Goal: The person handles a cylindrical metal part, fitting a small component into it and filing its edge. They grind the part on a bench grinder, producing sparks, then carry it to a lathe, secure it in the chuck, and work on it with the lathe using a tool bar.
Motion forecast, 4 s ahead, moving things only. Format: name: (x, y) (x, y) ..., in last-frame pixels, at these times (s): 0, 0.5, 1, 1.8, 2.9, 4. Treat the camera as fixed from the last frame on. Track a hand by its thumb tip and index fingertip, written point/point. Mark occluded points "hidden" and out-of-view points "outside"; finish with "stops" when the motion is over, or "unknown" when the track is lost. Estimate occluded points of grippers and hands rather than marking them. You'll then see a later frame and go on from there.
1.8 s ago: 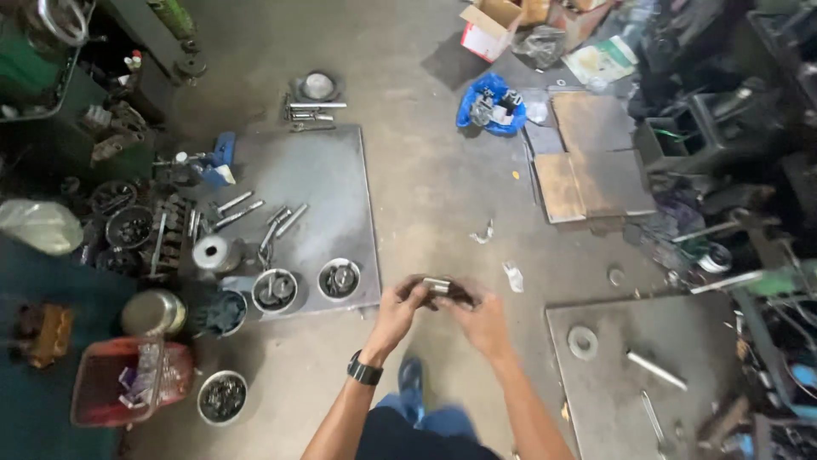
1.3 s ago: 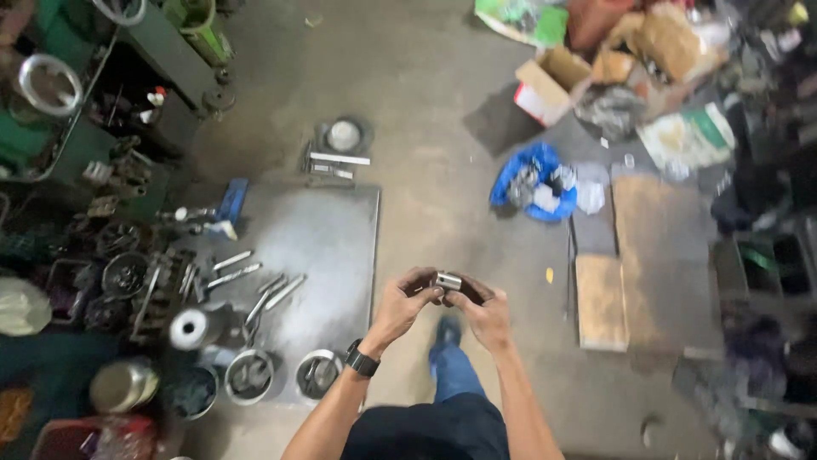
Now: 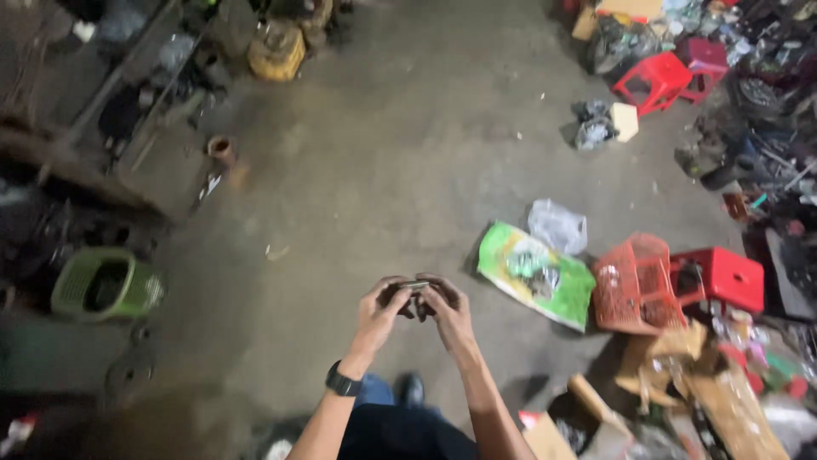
small cylindrical metal part: (414, 285) (427, 55) outside outside outside outside
left hand: (404, 291)/(409, 284) (421, 53)/(424, 57) outside outside outside outside
right hand: (427, 291)/(421, 279) (434, 54)/(429, 55) outside outside outside outside

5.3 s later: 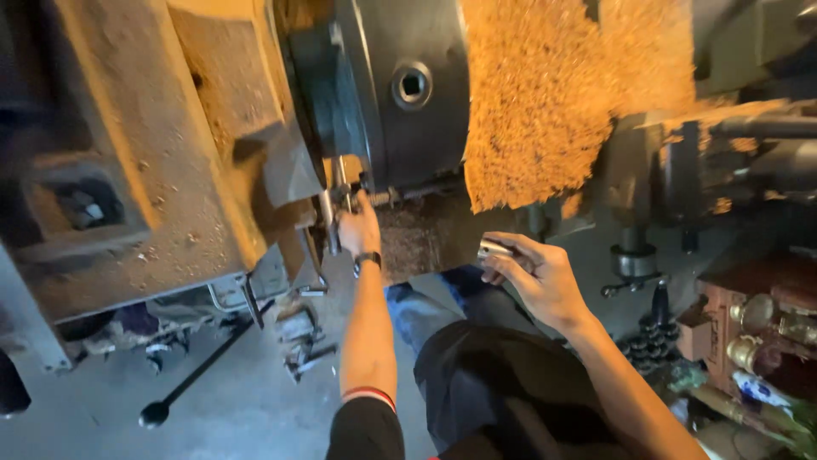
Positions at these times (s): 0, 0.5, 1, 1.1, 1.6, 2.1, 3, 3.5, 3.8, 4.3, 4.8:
small cylindrical metal part: (497, 249) (482, 183) (469, 192) (474, 187) (464, 199) (473, 180) (490, 177) (473, 179) (478, 184) (432, 140) (388, 97)
T-handle chuck key: (334, 211) (353, 329) (322, 40) (357, 61) outside outside outside outside (297, 26) (312, 38) (310, 71)
left hand: (360, 193)/(355, 213) (344, 313)/(334, 325) (341, 16)/(311, 35) (392, 56)/(347, 63) outside (410, 4)/outside (300, 223)/(312, 183) (415, 209)/(446, 196) outside (511, 19)/outside (222, 242)/(204, 173)
right hand: (492, 260)/(484, 238) (500, 187)/(486, 179) (510, 192)/(484, 183) (513, 188)/(489, 178) (500, 200)/(479, 189) (511, 183)/(490, 171) (528, 181)/(508, 168) (504, 180)/(484, 169) (512, 185)/(492, 171) (437, 118)/(430, 102) (422, 92)/(409, 87)

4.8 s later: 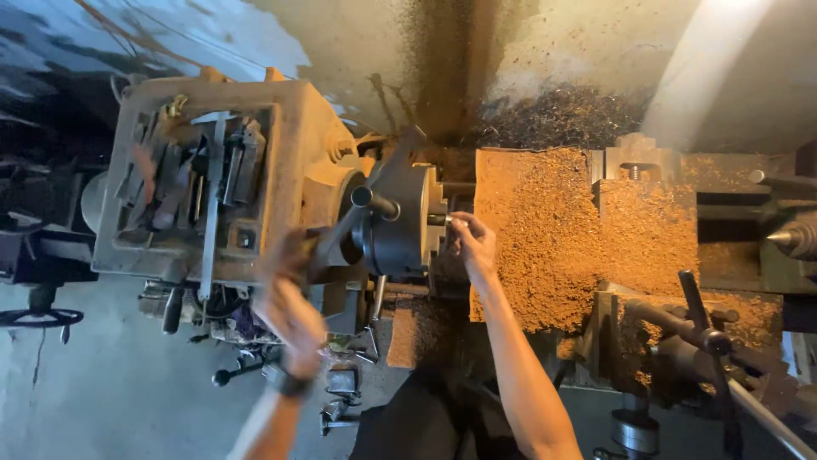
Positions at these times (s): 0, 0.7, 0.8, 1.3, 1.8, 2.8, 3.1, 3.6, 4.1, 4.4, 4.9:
T-handle chuck key: (364, 197) (372, 194) (371, 189) (439, 151) (382, 206) (379, 252) (412, 330) (408, 299) (377, 291) stops
left hand: (272, 265)/(284, 233) (340, 304)/(329, 276) (309, 276)/(303, 254) (484, 121)/(486, 110) (356, 237)/(357, 227) (392, 272)/(380, 249) (414, 344)/(408, 339) (432, 287)/(429, 288) (376, 341)/(382, 327) (338, 348)/(346, 340) (311, 322)/(301, 320)
right hand: (455, 222)/(450, 217) (448, 219)/(446, 216) (448, 218)/(446, 214) (447, 216)/(450, 206) (438, 161)/(450, 105) (520, 320)/(515, 313) (476, 348)/(474, 339) (474, 370)/(471, 361) (351, 266)/(351, 262) (249, 163)/(238, 153) (269, 164)/(255, 144)

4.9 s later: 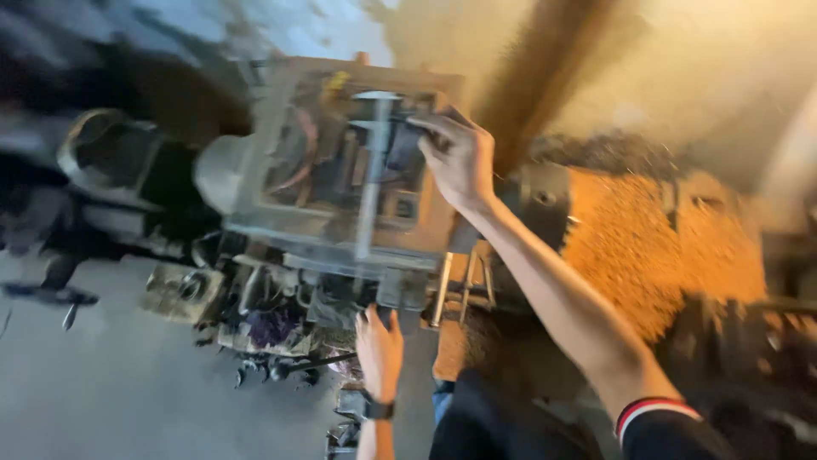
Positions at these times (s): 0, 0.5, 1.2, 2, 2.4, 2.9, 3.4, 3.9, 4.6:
strip of sandpaper: (406, 138) (537, 296) (552, 304) (543, 243) (544, 240) (539, 242) (538, 245) stops
small lathe switch lever: (383, 299) hidden hidden (402, 303) stops
left hand: (391, 316)/(378, 314) (358, 290)/(348, 298) (519, 338)/(517, 329) (549, 249)/(552, 243) (548, 249)/(551, 239) (542, 252)/(544, 246) (537, 251)/(542, 250) (539, 252)/(541, 249) (549, 259)/(544, 250)
right hand: (426, 143)/(422, 122) (526, 318)/(521, 314) (552, 321)/(551, 318) (553, 244)/(554, 216) (555, 240)/(552, 212) (546, 243)/(544, 223) (548, 244)/(544, 223) (550, 244)/(545, 224) (548, 242)/(545, 233)

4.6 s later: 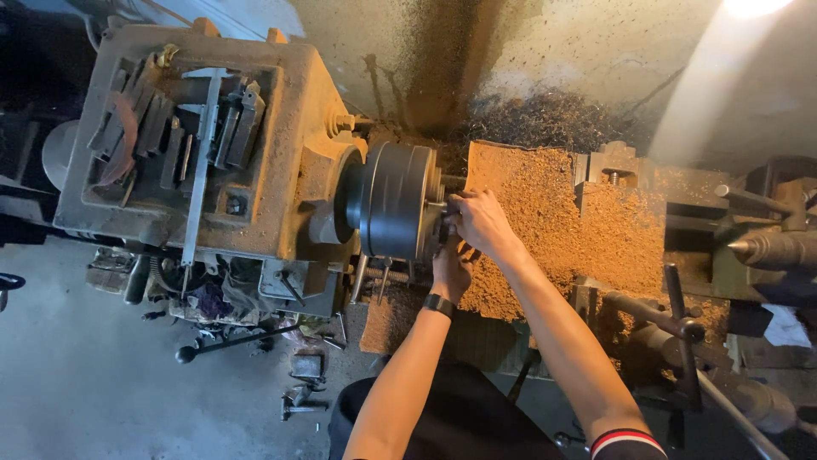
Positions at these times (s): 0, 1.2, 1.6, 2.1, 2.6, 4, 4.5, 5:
T-handle chuck key: (363, 275) (363, 275) (363, 275) (363, 275) (363, 275) (363, 275) (376, 276) (329, 341)
strip of sandpaper: (447, 222) (446, 223) (446, 225) (471, 254) (381, 319) (142, 102) stops
small lathe switch lever: (291, 286) (291, 286) (291, 286) (291, 286) (295, 285) (274, 293) stops
left hand: (461, 234)/(461, 223) (457, 235)/(460, 226) (454, 233)/(458, 225) (472, 257)/(477, 252) (319, 286)/(292, 277) (391, 328)/(401, 317) (404, 275)/(396, 284) (336, 335)/(327, 336)
right hand: (457, 218)/(455, 209) (454, 217)/(452, 204) (452, 220)/(454, 209) (473, 245)/(484, 231) (396, 346)/(392, 310) (433, 330)/(433, 332) (438, 354)/(444, 348) (435, 307)/(437, 301)

